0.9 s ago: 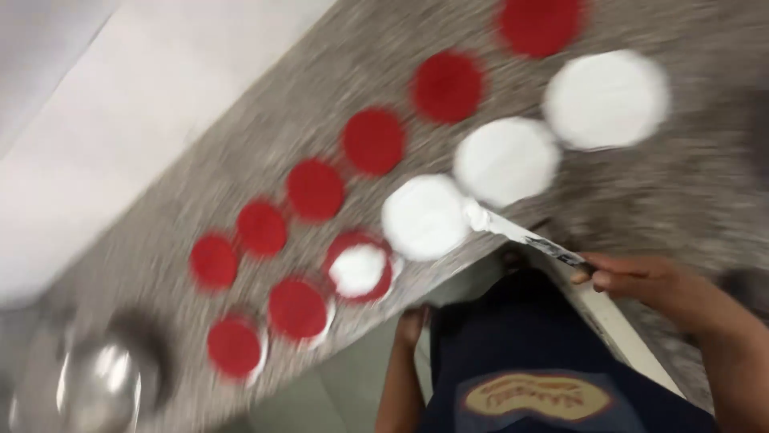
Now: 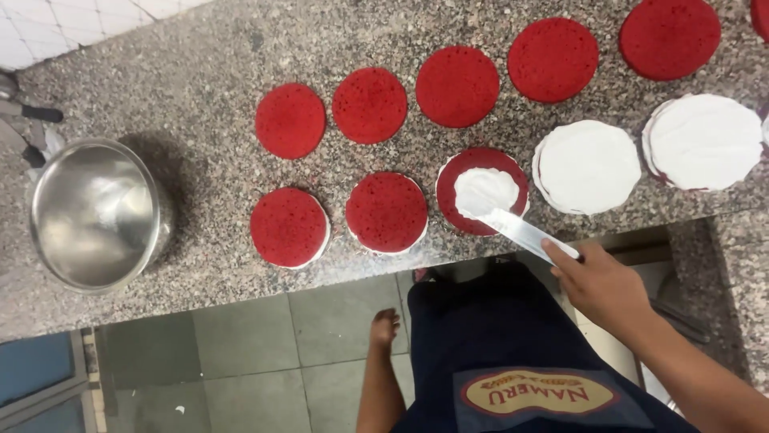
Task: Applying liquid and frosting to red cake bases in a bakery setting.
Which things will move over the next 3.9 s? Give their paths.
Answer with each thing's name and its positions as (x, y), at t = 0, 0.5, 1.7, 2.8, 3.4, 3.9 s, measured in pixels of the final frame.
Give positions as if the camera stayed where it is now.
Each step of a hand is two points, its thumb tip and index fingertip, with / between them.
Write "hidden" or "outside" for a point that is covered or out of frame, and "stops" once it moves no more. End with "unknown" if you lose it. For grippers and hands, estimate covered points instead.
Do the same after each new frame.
metal icing spatula: (531, 237) (545, 192) (519, 204) (523, 185) (525, 234) (547, 211)
right hand: (555, 276)/(544, 244) (560, 249)/(558, 217) (541, 250)/(533, 217) (552, 229)/(542, 196) (553, 278)/(548, 243) (563, 269)/(560, 240)

